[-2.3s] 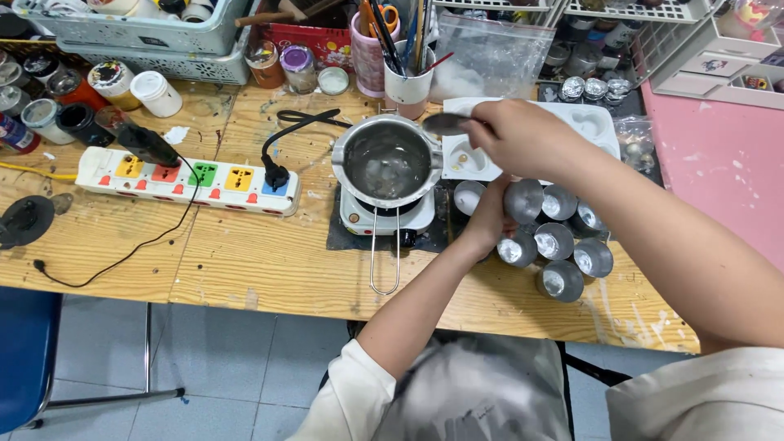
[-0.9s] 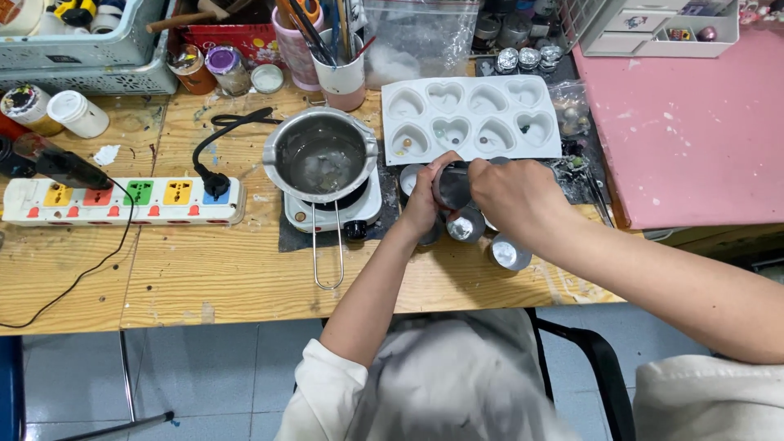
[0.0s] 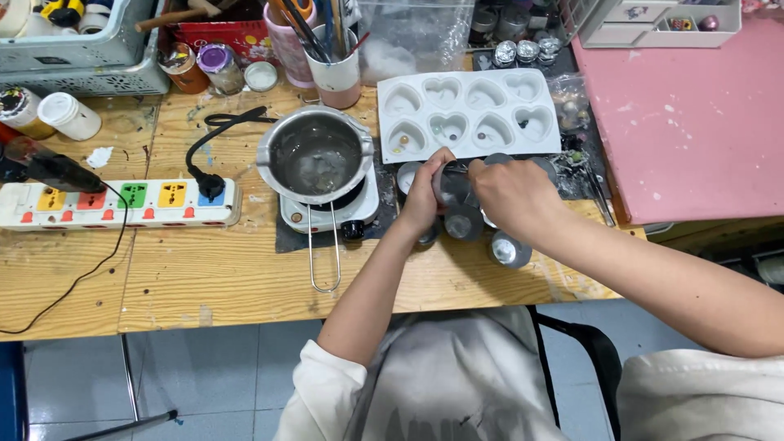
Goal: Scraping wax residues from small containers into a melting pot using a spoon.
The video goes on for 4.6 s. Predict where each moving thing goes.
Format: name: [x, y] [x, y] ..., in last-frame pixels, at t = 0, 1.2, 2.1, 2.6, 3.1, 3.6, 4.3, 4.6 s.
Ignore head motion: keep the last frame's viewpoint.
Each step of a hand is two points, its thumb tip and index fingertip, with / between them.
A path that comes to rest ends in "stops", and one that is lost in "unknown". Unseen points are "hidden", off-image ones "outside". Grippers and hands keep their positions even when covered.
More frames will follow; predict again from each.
metal spoon: [462, 170] [474, 196] [487, 223] [420, 144] [361, 129] [464, 146] [470, 169] [464, 171]
small metal cup: [452, 185] [465, 208] [467, 198] [458, 188] [471, 185] [455, 169] stops
left hand: [436, 158]/[451, 174] [460, 177]/[477, 190] [450, 171]/[471, 181] [431, 159]/[456, 178] [446, 155]/[463, 180] [425, 158]/[458, 146] [431, 166]/[462, 148] [419, 157]/[459, 150]
right hand: [490, 186]/[489, 183] [501, 208]/[507, 208] [468, 211]/[483, 236] [425, 146]/[438, 180] [361, 149]/[396, 130] [480, 149]/[495, 143] [496, 180]/[503, 181] [489, 188]/[498, 187]

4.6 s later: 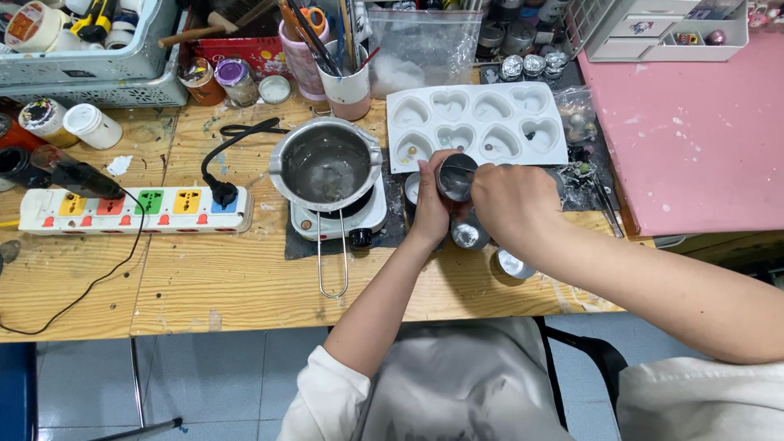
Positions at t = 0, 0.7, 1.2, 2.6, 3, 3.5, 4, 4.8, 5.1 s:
metal spoon: [466, 175] [453, 197] [458, 203] [477, 201] [405, 146] [368, 132] [382, 121] [476, 177] [477, 178]
small metal cup: [457, 178] [446, 196] [458, 203] [459, 186] [462, 195] [471, 193] [466, 189] [467, 185] [452, 181]
left hand: [421, 162]/[461, 155] [421, 173]/[452, 176] [452, 169]/[470, 193] [432, 166]/[460, 168] [438, 167]/[461, 172] [446, 171]/[458, 179] [434, 164]/[459, 159] [439, 162]/[471, 161] [420, 158]/[457, 159]
right hand: [491, 192]/[499, 191] [484, 215]/[486, 218] [495, 227]/[497, 218] [468, 195]/[490, 223] [402, 152]/[429, 168] [349, 155]/[405, 133] [373, 138]/[423, 123] [514, 190]/[509, 180] [519, 193]/[519, 186]

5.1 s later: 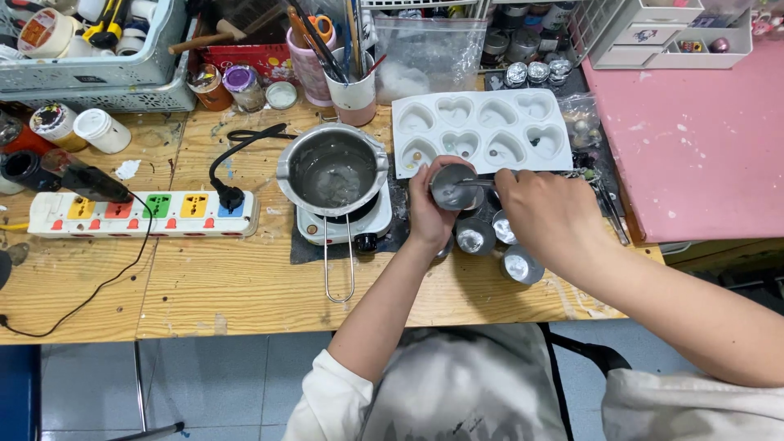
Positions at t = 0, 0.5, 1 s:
metal spoon: [479, 184] [473, 187] [467, 196]
left hand: [422, 163]/[459, 165] [432, 173]/[467, 172] [427, 180]/[465, 181]
right hand: [521, 198]/[520, 192] [497, 202]/[502, 205] [478, 205]/[493, 213]

